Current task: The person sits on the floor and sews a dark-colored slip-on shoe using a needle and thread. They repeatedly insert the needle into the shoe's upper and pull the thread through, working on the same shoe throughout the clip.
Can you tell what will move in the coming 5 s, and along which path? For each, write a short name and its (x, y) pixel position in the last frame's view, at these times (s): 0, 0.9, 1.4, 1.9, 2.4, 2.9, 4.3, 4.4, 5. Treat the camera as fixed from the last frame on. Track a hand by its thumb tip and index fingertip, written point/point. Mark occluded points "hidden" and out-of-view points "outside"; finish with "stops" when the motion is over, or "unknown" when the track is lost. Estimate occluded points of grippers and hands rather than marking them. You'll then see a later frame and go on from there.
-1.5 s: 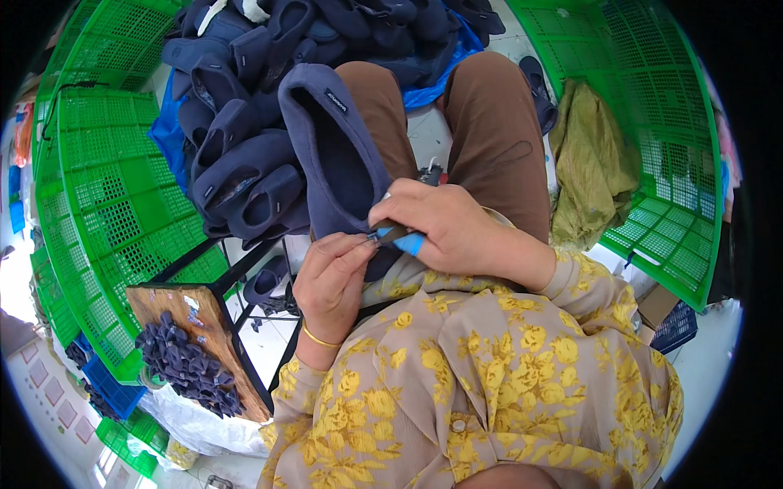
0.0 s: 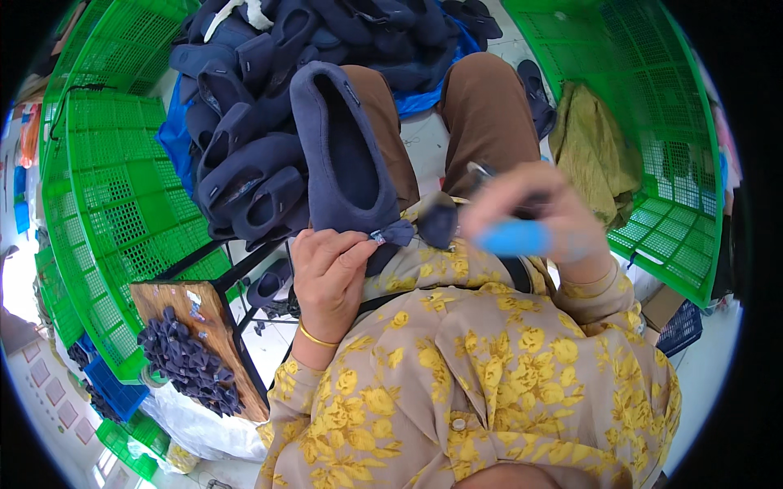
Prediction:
navy slip-on shoe with bow: (343, 165) (353, 160) (351, 161) (351, 162) (354, 161) (354, 164) (363, 158) stops
dark metal thread snips: (524, 202) (393, 223) (400, 220) (393, 224) (383, 220) (402, 172) (410, 239) (409, 239) (406, 243)
right hand: (499, 244)/(471, 239) (405, 232)/(402, 224) (413, 226)/(390, 216) (404, 221)/(379, 213) (385, 221)/(363, 217) (383, 184)/(376, 179) (432, 244)/(406, 233) (429, 243)/(406, 234) (422, 252)/(404, 237)

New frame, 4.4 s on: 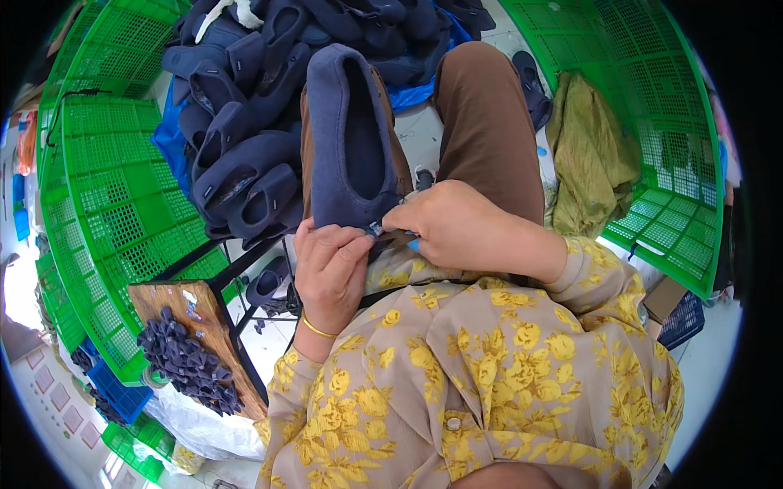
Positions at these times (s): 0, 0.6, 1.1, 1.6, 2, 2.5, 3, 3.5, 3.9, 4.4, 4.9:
navy slip-on shoe with bow: (351, 153) (355, 152) (356, 152) (357, 150) (358, 152) (358, 161) (361, 156) (372, 151) (386, 143) (405, 162) (387, 183)
dark metal thread snips: (400, 233) (397, 238) (388, 236) (390, 221) (378, 224) (396, 160) (368, 214) (409, 165) (463, 166) (449, 170) (418, 203)
left hand: (363, 247)/(367, 240) (358, 251)/(362, 240) (359, 250)/(363, 243) (362, 248)/(367, 241) (358, 248)/(363, 241) (359, 244)/(367, 237) (357, 245)/(364, 239) (364, 240)/(362, 231) (346, 184)/(357, 176) (399, 186)/(408, 175) (371, 143)/(370, 134)
right hand: (420, 237)/(397, 229) (414, 246)/(395, 231) (406, 240)/(387, 223) (391, 232)/(375, 208) (383, 227)/(369, 219) (360, 171)/(353, 153) (382, 227)/(379, 216) (367, 185)/(361, 191) (424, 179)/(409, 179) (438, 183)/(428, 161) (436, 213)/(406, 187)

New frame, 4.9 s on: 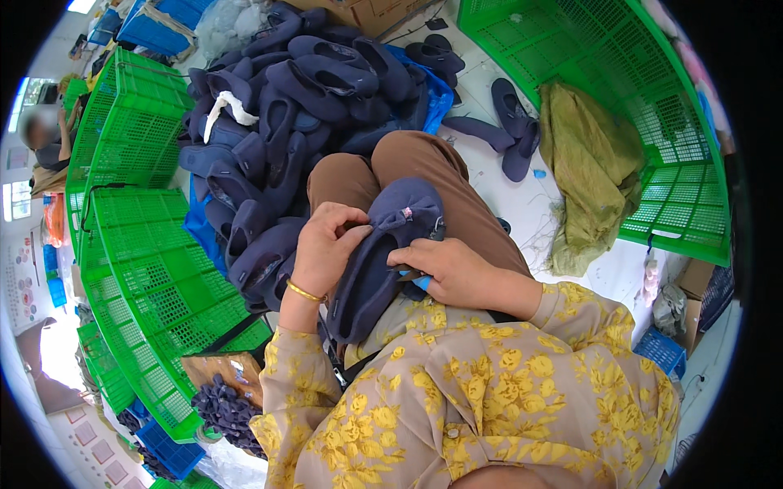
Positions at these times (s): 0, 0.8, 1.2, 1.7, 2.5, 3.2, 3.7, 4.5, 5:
navy slip-on shoe with bow: (379, 259) (383, 253) (385, 254) (390, 254) (391, 253) (395, 255) stops
dark metal thread snips: (407, 271) (428, 229) (415, 245) (556, 229) (467, 232) (472, 181) (516, 223) (441, 230) (434, 228)
sewing needle with dark thread: hidden hidden hidden hidden hidden (431, 183) (422, 200) (409, 222) (409, 222)
left hand: (361, 228)/(359, 220) (286, 148)/(291, 147) (305, 159)/(305, 164) (372, 197)/(364, 207) (376, 209)/(382, 193) (377, 193)/(374, 203) (378, 207)/(373, 200) (382, 202)/(384, 204) (384, 204)/(387, 205)
right hand: (426, 276)/(394, 261) (434, 234)/(422, 217) (427, 252)/(413, 231) (539, 229)/(536, 229) (453, 235)/(451, 213) (437, 190)/(466, 207) (481, 209)/(483, 230) (425, 233)/(421, 238) (428, 232)/(415, 234)

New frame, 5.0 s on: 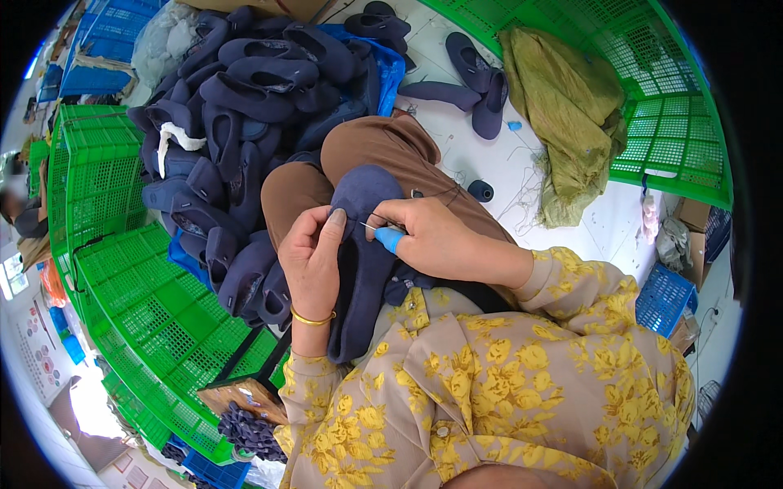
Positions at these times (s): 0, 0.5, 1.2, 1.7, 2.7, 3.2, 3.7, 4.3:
dark metal thread snips: (398, 227) (395, 228) (393, 229) (385, 228) (360, 218) (389, 224) (397, 237) (380, 218)
right hand: (390, 234)/(378, 237) (391, 236)/(377, 236) (386, 235)/(372, 227) (392, 236)/(375, 226) (372, 231)/(365, 207) (402, 234)/(388, 215) (401, 247)/(394, 232) (386, 227)/(378, 208)

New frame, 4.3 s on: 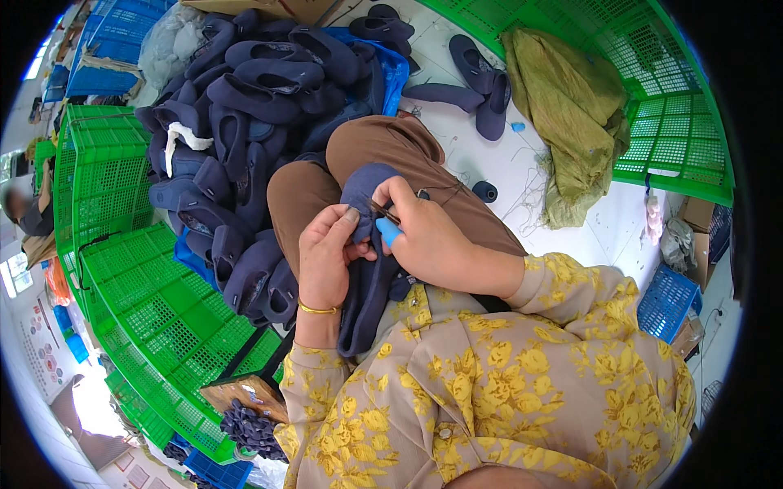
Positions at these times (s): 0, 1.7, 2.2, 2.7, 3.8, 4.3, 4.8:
navy slip-on shoe with bow: (371, 258) (382, 252) (374, 250) (366, 253) (381, 241) (383, 240) (380, 229)
dark metal thread snips: (384, 214) hidden hidden (389, 221) (592, 153) (548, 188) (442, 262)
sewing needle with dark thread: (371, 210) hidden hidden (365, 230) hidden hidden (411, 258)
left hand: (351, 210)/(360, 213) (362, 197)/(354, 202) (361, 222)/(354, 224) (357, 240)/(359, 233) (369, 208)/(340, 219) (368, 210)/(358, 212) (400, 234)/(398, 238)

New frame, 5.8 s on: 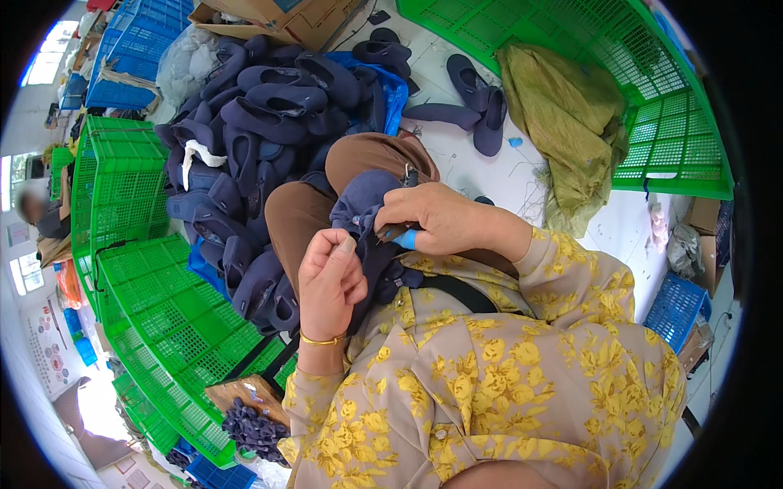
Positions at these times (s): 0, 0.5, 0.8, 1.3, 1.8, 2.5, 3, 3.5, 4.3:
navy slip-on shoe with bow: (369, 253) (364, 236) (372, 244) (368, 247) (374, 245) (366, 250) (366, 252) (357, 250) (270, 247)
dark metal thread snips: (391, 232) (416, 176) (523, 110) (588, 125) (648, 116) (369, 223) (368, 222) (374, 220) (437, 200)
sewing needle with dark thread: (378, 243) (390, 187) hidden hidden hidden hidden hidden hidden hidden
left hand: (347, 243)/(350, 248) (387, 246)/(385, 243) (358, 230)/(358, 228) (353, 220)/(353, 220) (359, 219)/(366, 210) (348, 216)/(352, 220) (350, 219)/(353, 222) (331, 208)/(329, 199) (266, 284)/(256, 274)
right hand: (401, 236)/(383, 229) (397, 175)/(390, 175) (522, 90)/(517, 92) (592, 101)/(588, 103) (648, 97)/(646, 96) (394, 232)/(392, 217) (395, 231)/(392, 218) (385, 229)/(365, 206) (418, 208)/(419, 202)

